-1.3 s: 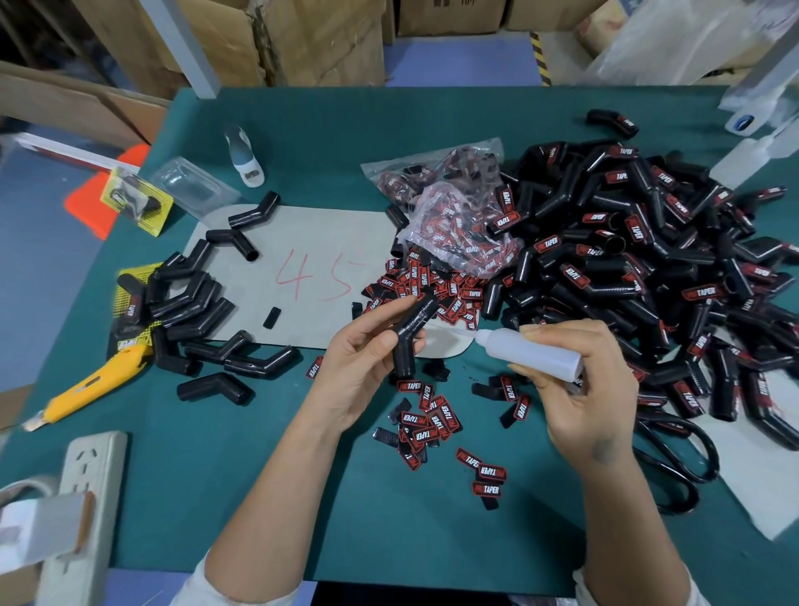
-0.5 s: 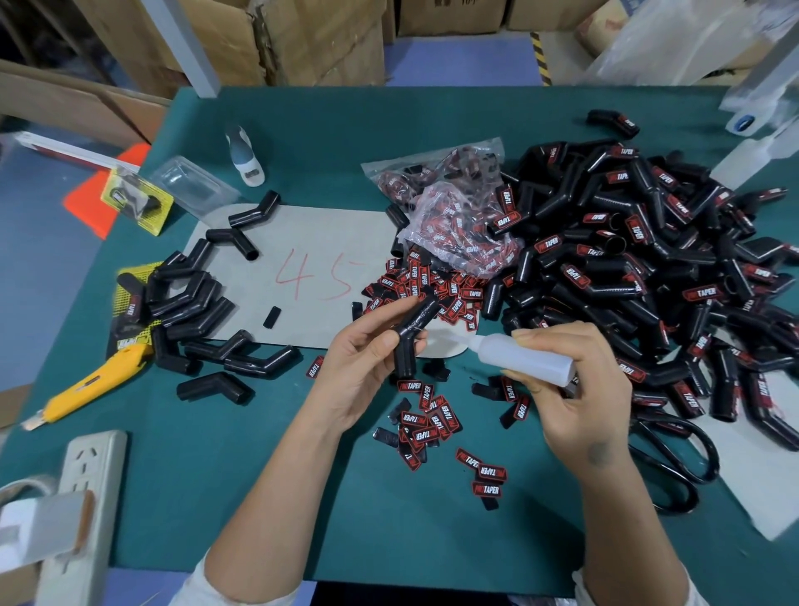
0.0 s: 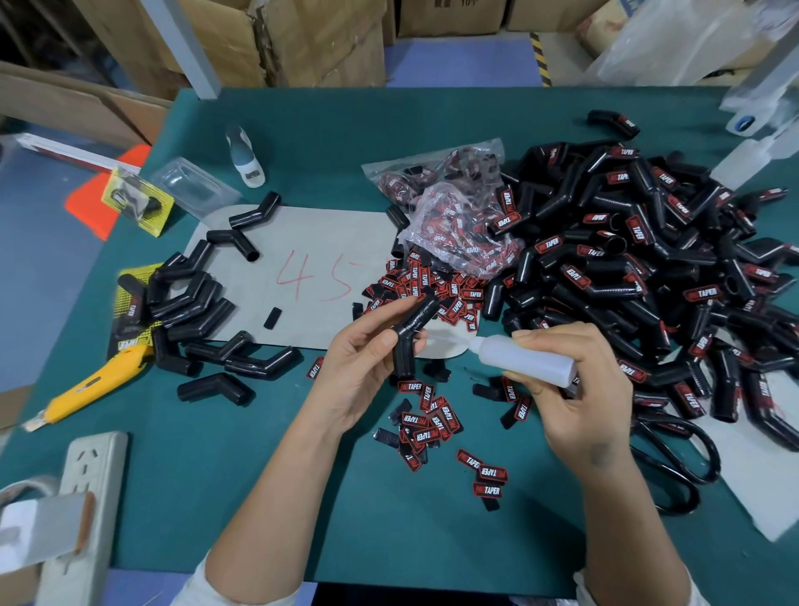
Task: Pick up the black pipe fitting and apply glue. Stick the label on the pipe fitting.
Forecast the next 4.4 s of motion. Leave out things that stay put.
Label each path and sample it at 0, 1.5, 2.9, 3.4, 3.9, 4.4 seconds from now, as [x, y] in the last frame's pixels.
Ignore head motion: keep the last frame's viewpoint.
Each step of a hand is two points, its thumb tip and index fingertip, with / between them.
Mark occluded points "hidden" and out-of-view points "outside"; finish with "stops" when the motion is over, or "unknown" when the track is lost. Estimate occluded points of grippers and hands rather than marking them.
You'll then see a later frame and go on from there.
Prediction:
black elbow pipe fitting: [407, 331] [410, 333] [388, 318] stops
translucent white glue bottle: [523, 359] [535, 350] [490, 333] [500, 331] stops
left hand: [400, 329]/[413, 299] [407, 335]/[412, 297] [382, 321]/[386, 300] [393, 328]/[391, 298] [391, 329]/[390, 304] [393, 324]/[382, 298]
right hand: [514, 364]/[523, 337] [526, 355]/[539, 330] [481, 340]/[489, 322] [498, 335]/[529, 297] [429, 400]/[419, 390] [431, 393]/[425, 390]

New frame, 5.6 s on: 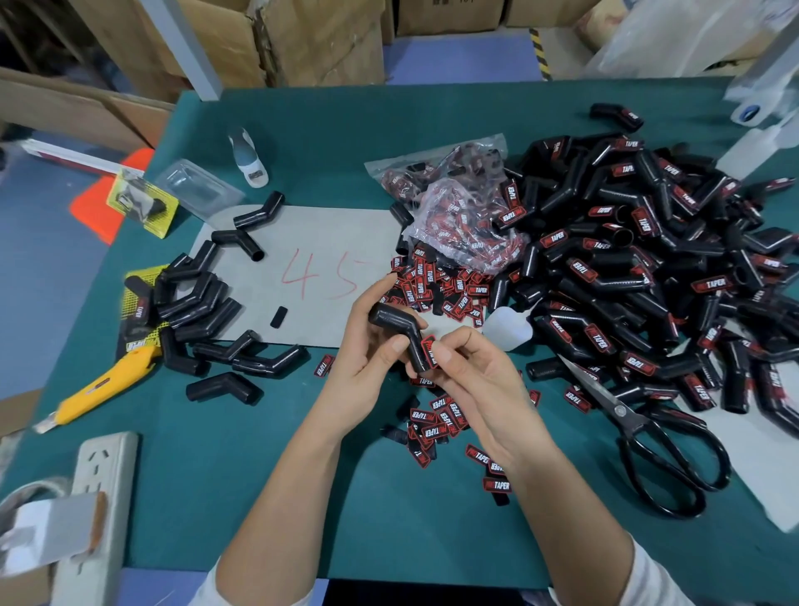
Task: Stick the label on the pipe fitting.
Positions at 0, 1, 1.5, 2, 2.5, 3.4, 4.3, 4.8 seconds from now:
red and black TAPER label: [428, 352] [427, 346] [427, 346] [427, 344] [428, 344] [428, 340] [428, 338] [420, 330]
left hand: [404, 326]/[387, 276] [409, 333]/[398, 278] [410, 332]/[397, 278] [409, 334]/[398, 277] [409, 335]/[398, 279] [416, 342]/[402, 281] [420, 338]/[395, 281] [411, 328]/[371, 270]
right hand: [433, 345]/[434, 357] [430, 341]/[431, 353] [429, 343]/[432, 354] [429, 345]/[434, 354] [430, 343]/[434, 354] [430, 339]/[436, 348] [433, 337]/[437, 348] [449, 335]/[452, 330]

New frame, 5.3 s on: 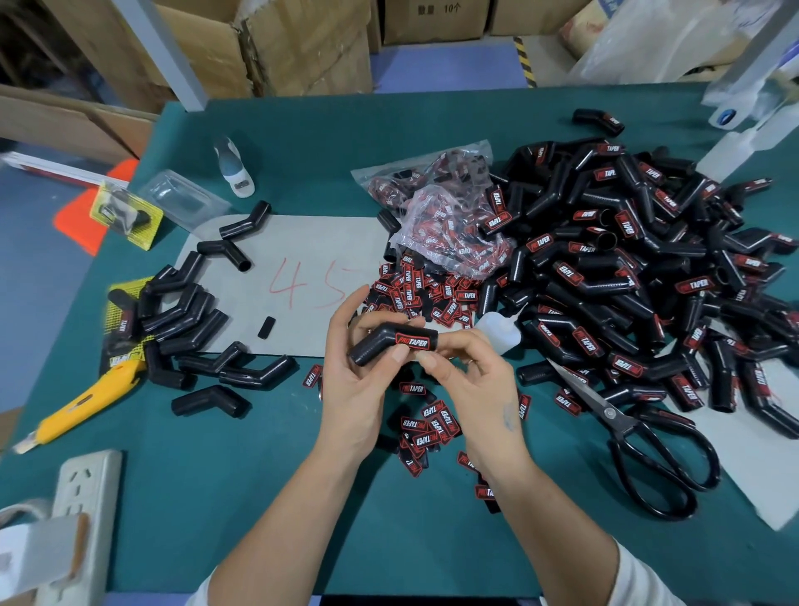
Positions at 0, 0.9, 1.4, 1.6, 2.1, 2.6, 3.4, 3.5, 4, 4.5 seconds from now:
black elbow pipe fitting: [391, 336] [397, 339] [401, 341] [404, 342] stops
red and black TAPER label: [413, 341] [418, 343] [421, 345] [422, 347] [424, 348] [428, 352] stops
left hand: [405, 339]/[370, 289] [408, 342]/[395, 313] [414, 347]/[406, 315] [415, 347]/[403, 316] [417, 348]/[404, 314] [417, 351]/[410, 324] [412, 351]/[413, 322] [413, 351]/[412, 322] [412, 352]/[412, 323] [415, 357]/[415, 325]
right hand: [422, 355]/[424, 349] [424, 355]/[433, 350] [421, 362]/[430, 359] [426, 359]/[431, 363] [425, 359]/[437, 366] [421, 358]/[428, 360] [423, 358]/[422, 346] [425, 360]/[423, 348] [424, 359]/[423, 355] [421, 361]/[420, 349]

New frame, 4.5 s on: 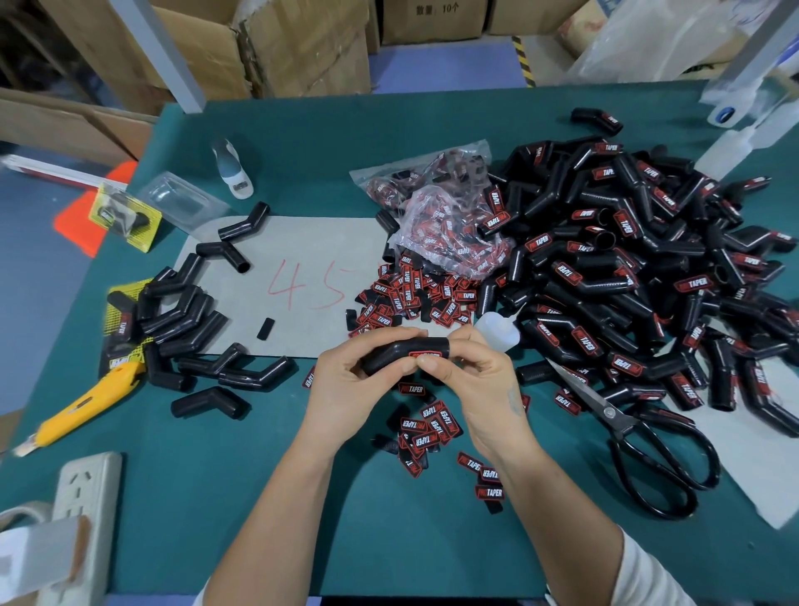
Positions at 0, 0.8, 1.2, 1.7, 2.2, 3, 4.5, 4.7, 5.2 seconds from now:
left hand: [414, 357]/[413, 326] [410, 355]/[413, 329] [410, 354]/[412, 328] [414, 353]/[413, 333] [411, 352]/[416, 335] [411, 350]/[417, 334] [415, 353]/[420, 342] stops
right hand: [420, 362]/[419, 350] [418, 360]/[419, 349] [422, 361]/[421, 355] [421, 357]/[421, 357] [428, 354]/[429, 363] [427, 356]/[424, 363] [431, 344]/[427, 371] stops

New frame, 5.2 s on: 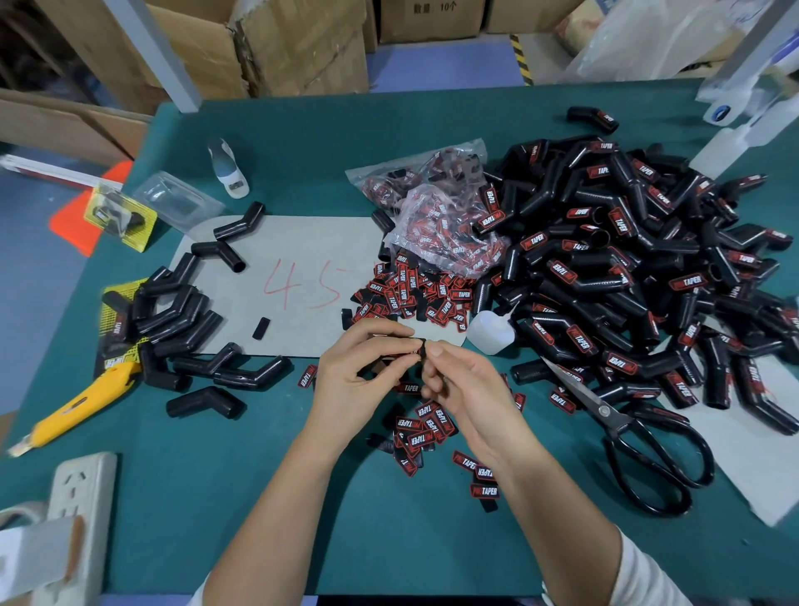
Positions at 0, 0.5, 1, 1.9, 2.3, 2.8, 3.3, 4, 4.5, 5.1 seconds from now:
black elbow pipe fitting: [391, 352] [393, 351] [400, 344] [406, 353] [406, 353] [407, 353] [403, 346] [396, 345] [396, 346] [391, 342]
red and black TAPER label: hidden [416, 347] [420, 347] [428, 355] [429, 356] [429, 355] [423, 351] [415, 353] [415, 352] [413, 341]
left hand: [411, 353]/[416, 343] [401, 351]/[408, 337] [408, 352]/[397, 333] [412, 356]/[411, 323] [411, 352]/[411, 325] [413, 352]/[409, 325] [407, 350]/[404, 326] [400, 348]/[398, 329] [394, 348]/[399, 334] [396, 343]/[403, 336]
right hand: [426, 344]/[419, 369] [433, 341]/[434, 371] [416, 355]/[406, 348] [415, 358]/[406, 346] [414, 360]/[407, 350] [410, 359]/[406, 348] [426, 352]/[409, 345] [421, 351]/[401, 350] [415, 356]/[399, 335] [420, 352]/[417, 343]

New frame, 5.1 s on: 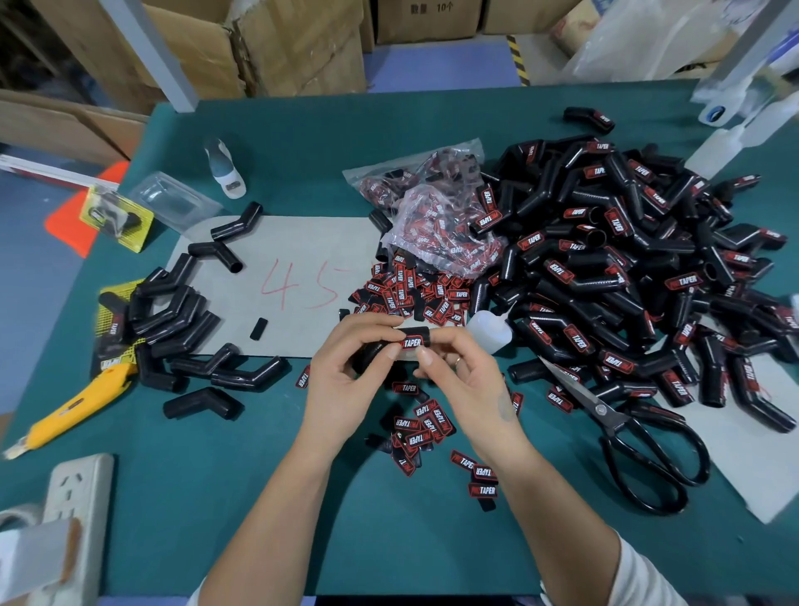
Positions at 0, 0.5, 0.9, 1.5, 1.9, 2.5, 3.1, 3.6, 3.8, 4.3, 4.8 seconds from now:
red and black TAPER label: [411, 341] [404, 349] [406, 346] [411, 347] [421, 354] [423, 355] [423, 353] [425, 352] [422, 354] [405, 335] [407, 343]
left hand: [394, 342]/[401, 336] [402, 351]/[408, 337] [393, 346]/[409, 333] [396, 354]/[386, 314] [401, 361]/[400, 316] [400, 362]/[395, 311] [400, 360]/[392, 312] [405, 358]/[398, 309] [402, 358]/[394, 309] [384, 337]/[393, 324] [397, 346]/[404, 334]
right hand: [417, 352]/[414, 343] [411, 366]/[397, 352] [414, 356]/[398, 349] [409, 358]/[401, 341] [411, 358]/[401, 344] [417, 357]/[408, 344] [412, 359]/[406, 344] [421, 355]/[409, 340] [428, 350]/[409, 337] [425, 349]/[413, 339] [422, 355]/[418, 346]

